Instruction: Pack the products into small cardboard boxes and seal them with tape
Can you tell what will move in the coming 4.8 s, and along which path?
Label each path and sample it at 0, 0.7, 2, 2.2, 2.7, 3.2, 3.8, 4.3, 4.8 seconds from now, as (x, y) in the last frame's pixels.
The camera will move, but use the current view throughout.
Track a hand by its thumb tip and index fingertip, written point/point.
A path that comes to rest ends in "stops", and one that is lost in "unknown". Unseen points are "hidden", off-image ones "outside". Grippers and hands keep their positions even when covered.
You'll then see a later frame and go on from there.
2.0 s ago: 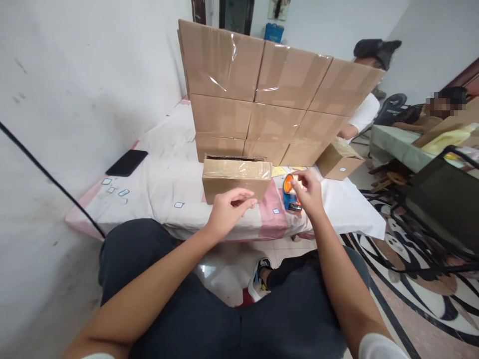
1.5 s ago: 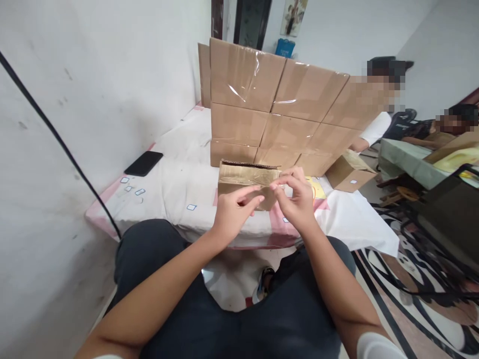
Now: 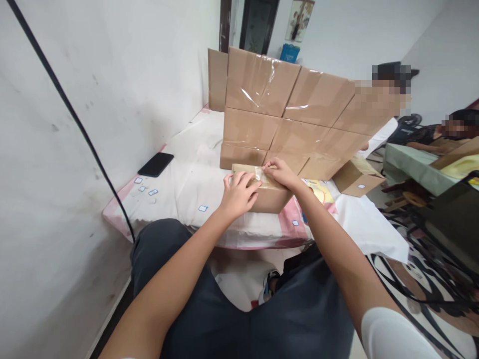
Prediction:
small cardboard box: (263, 190) (264, 190) (261, 189) (261, 189) (261, 189) (261, 189) (256, 193) stops
small blue-edged white label: (203, 208) (203, 208) (210, 208) (211, 207) (273, 224) (303, 207) (287, 208) (284, 210) (278, 215)
left hand: (255, 192)/(262, 185) (256, 193)/(266, 187) (201, 210)/(200, 209) (209, 210)/(207, 207) (270, 225)/(267, 226) (251, 196)/(250, 181) (244, 194)/(243, 182) (252, 204)/(248, 185) (275, 214)/(271, 197)
right hand: (262, 168)/(265, 172) (295, 169)/(298, 172) (294, 193)/(298, 177) (299, 194)/(303, 181) (272, 224)/(270, 227) (300, 207)/(301, 208) (284, 207)/(286, 208) (278, 207)/(280, 195) (271, 211)/(277, 205)

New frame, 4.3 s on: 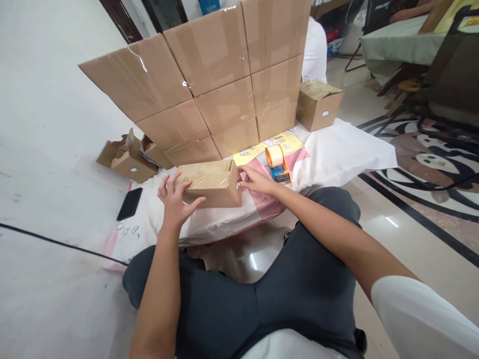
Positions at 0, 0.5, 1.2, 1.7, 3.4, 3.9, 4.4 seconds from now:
small cardboard box: (209, 184) (201, 186) (201, 186) (201, 185) (317, 105) stops
small cardboard box: (126, 161) (126, 161) (126, 161) (126, 161) (126, 161) (129, 166) (134, 173)
small blue-edged white label: (239, 186) (233, 195) (235, 194) (233, 195) (325, 118) stops
left hand: (207, 198)/(194, 184) (232, 195)/(212, 185) (232, 196)/(212, 186) (232, 195)/(211, 186) (248, 217)/(248, 217) unknown
right hand: (237, 186)/(235, 173) (231, 193)/(236, 184) (232, 194)/(237, 184) (231, 195)/(231, 185) (282, 124)/(290, 127) unknown

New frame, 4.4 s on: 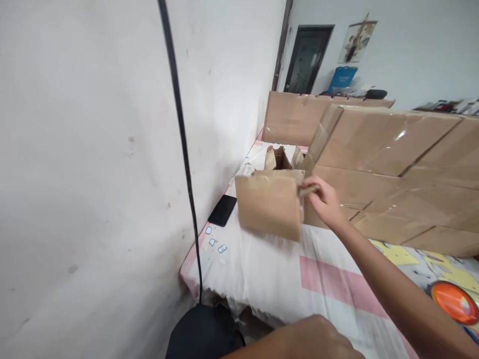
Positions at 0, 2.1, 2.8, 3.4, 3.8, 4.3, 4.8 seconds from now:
small cardboard box: (269, 203) (369, 292) (369, 292) (369, 292) (356, 298) (360, 291) (360, 294)
white Super Meal pouches: hidden hidden (464, 240) (427, 251) outside (389, 303) (382, 299)

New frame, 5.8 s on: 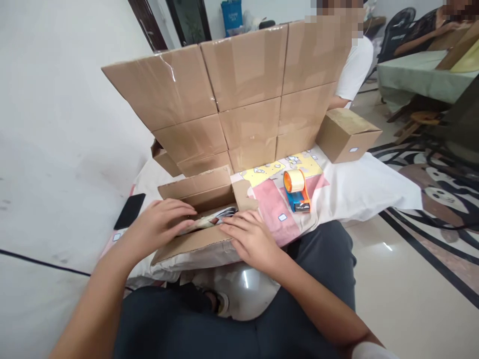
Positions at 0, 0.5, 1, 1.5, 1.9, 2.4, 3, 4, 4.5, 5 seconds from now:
orange and blue tape dispenser: (297, 190) (297, 190) (297, 190) (297, 190) (297, 190) (288, 194) (304, 212) (316, 217) stops
small cardboard box: (202, 216) (203, 214) (202, 213) (202, 216) (204, 218) (216, 224) (232, 224) stops
left hand: (189, 223)/(194, 216) (146, 262)/(158, 211) (169, 225)/(156, 207) (174, 227)/(171, 211) (205, 224)/(201, 202) (227, 230)/(230, 210) (310, 233)/(304, 232) (314, 252)/(309, 259) (312, 252)/(306, 258) (309, 252)/(308, 257)
right hand: (231, 235)/(217, 229) (244, 210)/(229, 201) (227, 185)/(228, 166) (237, 195)/(230, 189) (304, 183)/(313, 172) (290, 191)/(288, 186) (332, 204)/(315, 211) (355, 205)/(331, 202) (355, 209)/(331, 205) (356, 210)/(331, 205)

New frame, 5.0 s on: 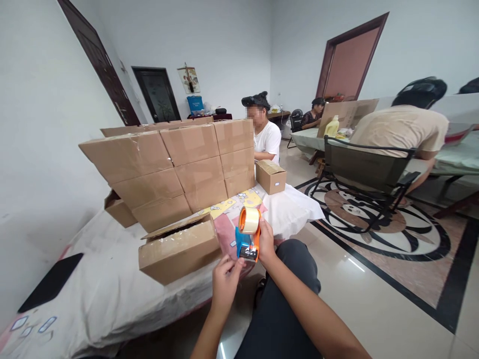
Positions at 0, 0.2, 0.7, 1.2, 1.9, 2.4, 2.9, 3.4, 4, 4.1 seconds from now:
left hand: (242, 258)/(246, 266) (242, 258)/(246, 266) (241, 258)/(244, 267) (243, 259)/(242, 267) (243, 259)/(241, 267) (245, 260)/(242, 268) (244, 260)/(242, 268) (243, 260)/(241, 271) (244, 260)/(237, 277) (244, 260)/(238, 277)

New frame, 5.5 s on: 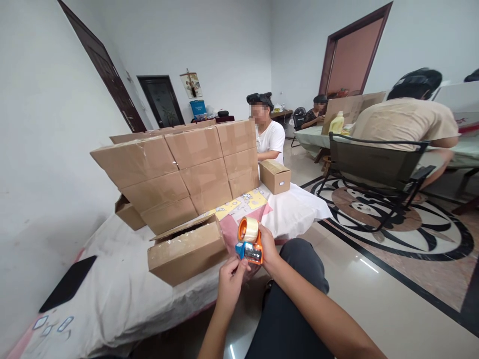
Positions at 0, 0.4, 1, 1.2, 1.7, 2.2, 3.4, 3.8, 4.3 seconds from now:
orange and blue tape dispenser: (250, 240) (250, 228) (250, 212) (230, 218) stops
strip of clear tape: hidden (234, 269) (207, 251) (198, 256) (165, 279) (164, 269) (186, 230) stops
left hand: (246, 258)/(249, 273) (233, 261)/(235, 276) (209, 253)/(212, 245) (197, 263)/(200, 253) (174, 285)/(177, 273) (178, 271)/(179, 260) (192, 256)/(190, 235) (190, 257)/(197, 239) (190, 257)/(197, 238)

